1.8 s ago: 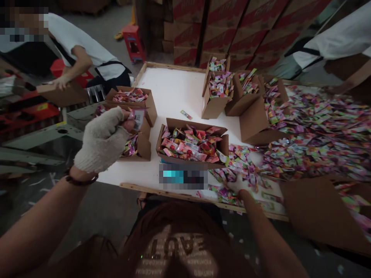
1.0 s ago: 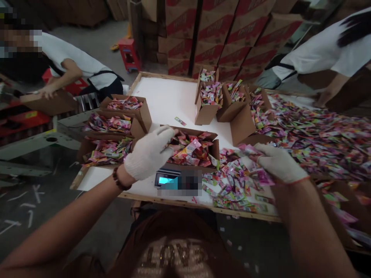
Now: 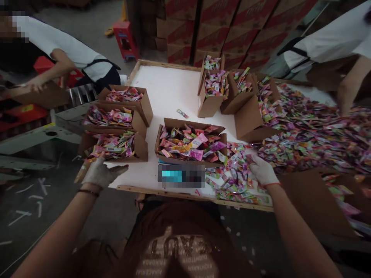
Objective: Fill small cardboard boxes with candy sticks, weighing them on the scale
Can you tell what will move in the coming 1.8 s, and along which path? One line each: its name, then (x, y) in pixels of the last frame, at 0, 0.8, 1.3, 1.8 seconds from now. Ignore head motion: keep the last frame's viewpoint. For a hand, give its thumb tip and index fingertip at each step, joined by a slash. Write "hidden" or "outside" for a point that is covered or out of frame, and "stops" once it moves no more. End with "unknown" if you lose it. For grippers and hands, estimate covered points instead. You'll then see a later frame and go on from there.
small cardboard box of mixed candy: (114, 147) (117, 131) stops
bunch of pink candy sticks: (250, 157) (248, 107) (271, 134) (223, 126)
left hand: (115, 151)/(118, 158) (133, 160)/(135, 160) (142, 126)/(143, 134) (155, 113)/(156, 126)
right hand: (248, 160)/(246, 162) (233, 109)/(229, 112) (256, 130)/(250, 138) (217, 127)/(213, 130)

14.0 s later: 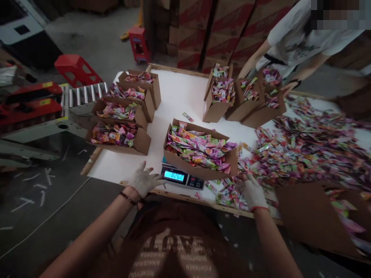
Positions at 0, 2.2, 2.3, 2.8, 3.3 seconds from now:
few wrapped candy sticks: hidden (188, 127) (193, 125) (282, 151) hidden
left hand: (150, 160)/(162, 164) (146, 182)/(149, 179) (145, 182)/(148, 180) (146, 177)/(150, 176) (149, 172)/(149, 173)
right hand: (242, 171)/(240, 171) (192, 133)/(185, 131) (197, 131)/(192, 130) (288, 155)/(288, 154) unknown

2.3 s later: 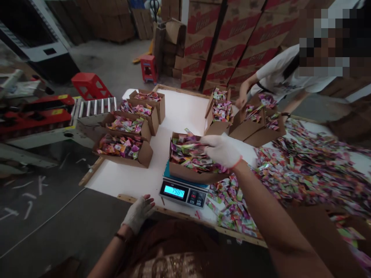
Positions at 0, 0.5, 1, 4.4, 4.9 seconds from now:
small cardboard box of green and pink candy: (196, 160) (196, 160) (196, 160) (119, 159) (121, 157)
few wrapped candy sticks: (196, 142) (280, 170) hidden hidden hidden
left hand: (145, 197)/(148, 194) (147, 191)/(151, 191) (150, 186)/(150, 187) (114, 159)/(121, 165) (134, 176)/(132, 173)
right hand: (200, 148)/(194, 146) (286, 174)/(286, 174) unknown

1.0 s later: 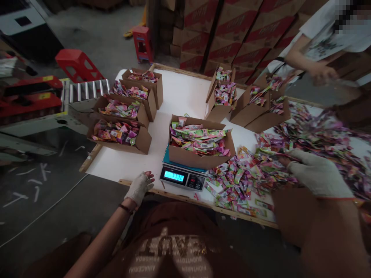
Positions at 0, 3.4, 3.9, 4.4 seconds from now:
small cardboard box of green and pink candy: (200, 144) (116, 145) stops
small cardboard box of pink candy: (316, 220) (316, 220) (316, 220) (199, 144)
large handful of candy sticks: hidden hidden (228, 164) (240, 129)
left hand: (150, 171)/(150, 172) (110, 145)/(119, 151) (132, 162)/(130, 159) (177, 145)/(175, 122)

